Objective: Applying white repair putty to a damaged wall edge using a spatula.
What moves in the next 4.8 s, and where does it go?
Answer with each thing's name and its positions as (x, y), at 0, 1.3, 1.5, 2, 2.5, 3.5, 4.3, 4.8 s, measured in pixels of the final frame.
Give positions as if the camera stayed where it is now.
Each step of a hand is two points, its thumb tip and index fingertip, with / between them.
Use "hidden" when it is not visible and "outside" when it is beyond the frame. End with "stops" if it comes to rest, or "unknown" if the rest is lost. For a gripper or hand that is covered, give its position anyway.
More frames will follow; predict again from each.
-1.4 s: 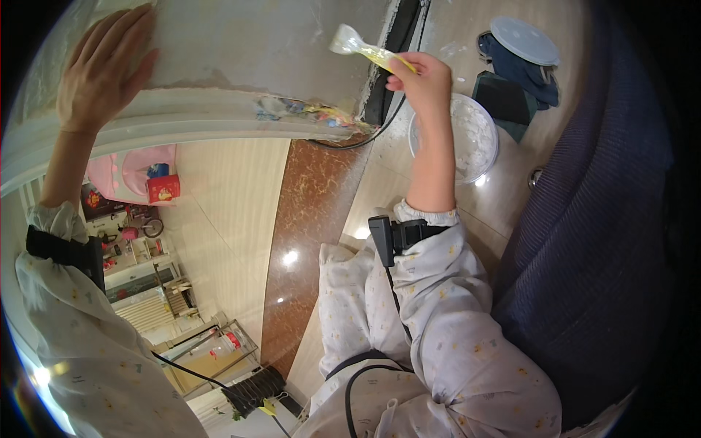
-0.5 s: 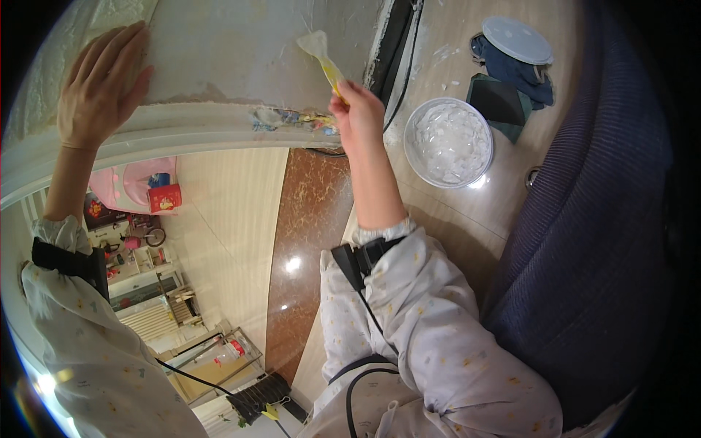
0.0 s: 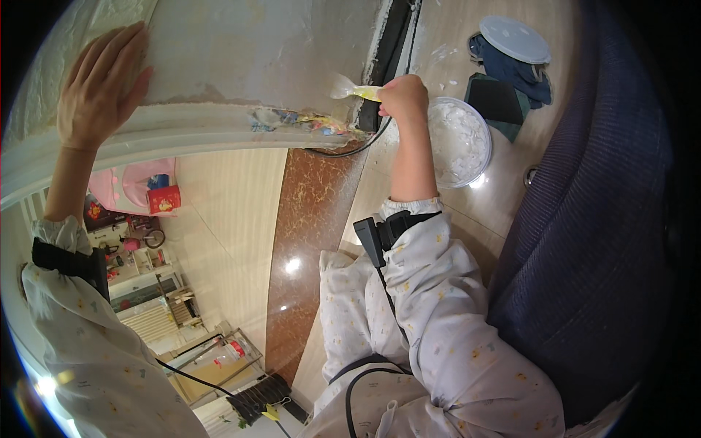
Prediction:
yellow plastic spatula: (363, 92) (329, 61) (346, 104) (384, 72) (344, 59) (356, 52) (332, 46) (337, 56)
right hand: (379, 95)/(383, 95) (339, 73)/(337, 74) (352, 106)/(353, 111) (385, 87)/(389, 86) (345, 73)/(354, 69) (369, 58)/(374, 45) (349, 45)/(350, 44) (357, 58)/(355, 55)

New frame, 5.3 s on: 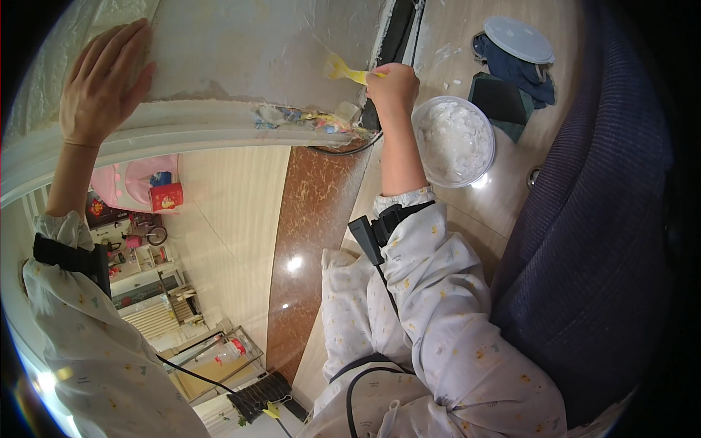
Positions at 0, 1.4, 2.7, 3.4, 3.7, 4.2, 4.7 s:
yellow plastic spatula: (354, 74) (352, 85) (355, 73) (376, 123) (328, 62) (381, 105) (326, 72)
right hand: (375, 78)/(373, 76) (360, 93)/(359, 95) (365, 82)/(363, 83) (388, 133)/(394, 131) (349, 66)/(347, 67) (396, 104)/(398, 102) (344, 72)/(344, 73)

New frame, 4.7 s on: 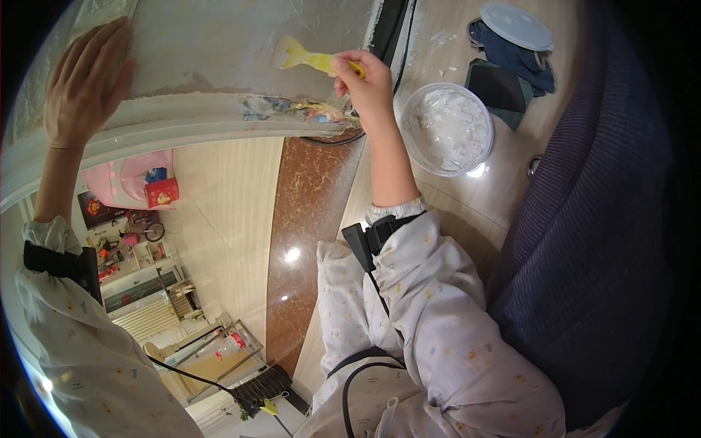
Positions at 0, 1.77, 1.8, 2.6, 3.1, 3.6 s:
yellow plastic spatula: (318, 60) (368, 116) (374, 109) (361, 125) (346, 87) outside
right hand: (336, 59)/(336, 61) (375, 126)/(373, 129) (380, 121)/(379, 122) (369, 136)/(370, 138) (354, 96)/(354, 97) (371, 9)/(367, 7)

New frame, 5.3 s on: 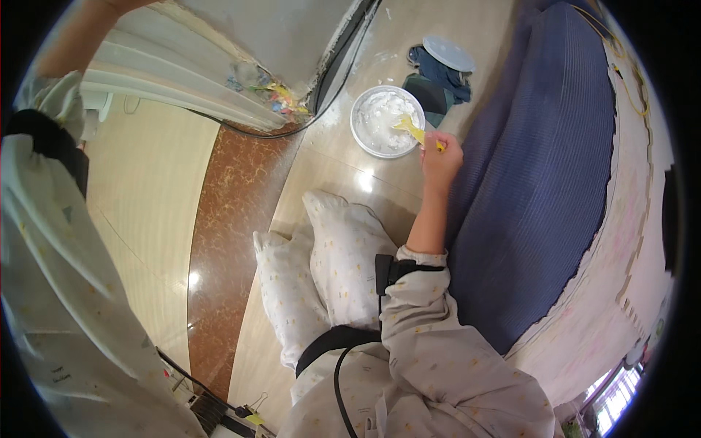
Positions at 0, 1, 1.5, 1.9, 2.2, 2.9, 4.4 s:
yellow plastic spatula: (417, 132) (377, 124) (378, 127) (382, 126) (373, 126) (377, 44) (337, 30)
right hand: (430, 133)/(434, 131) (383, 123)/(383, 119) (378, 126)/(378, 121) (382, 117)/(383, 118) (378, 118)/(378, 115) (385, 48)/(388, 47) (334, 46)/(336, 39)

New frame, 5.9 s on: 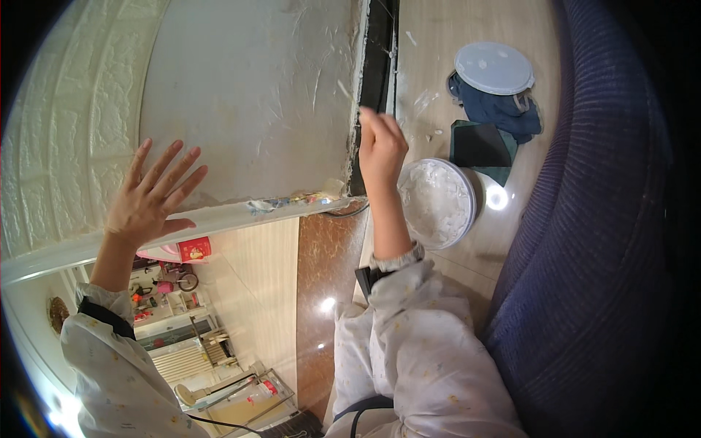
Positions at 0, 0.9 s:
yellow plastic spatula: (352, 100) (347, 81)
right hand: (366, 124)/(363, 114) (357, 105)/(355, 94)

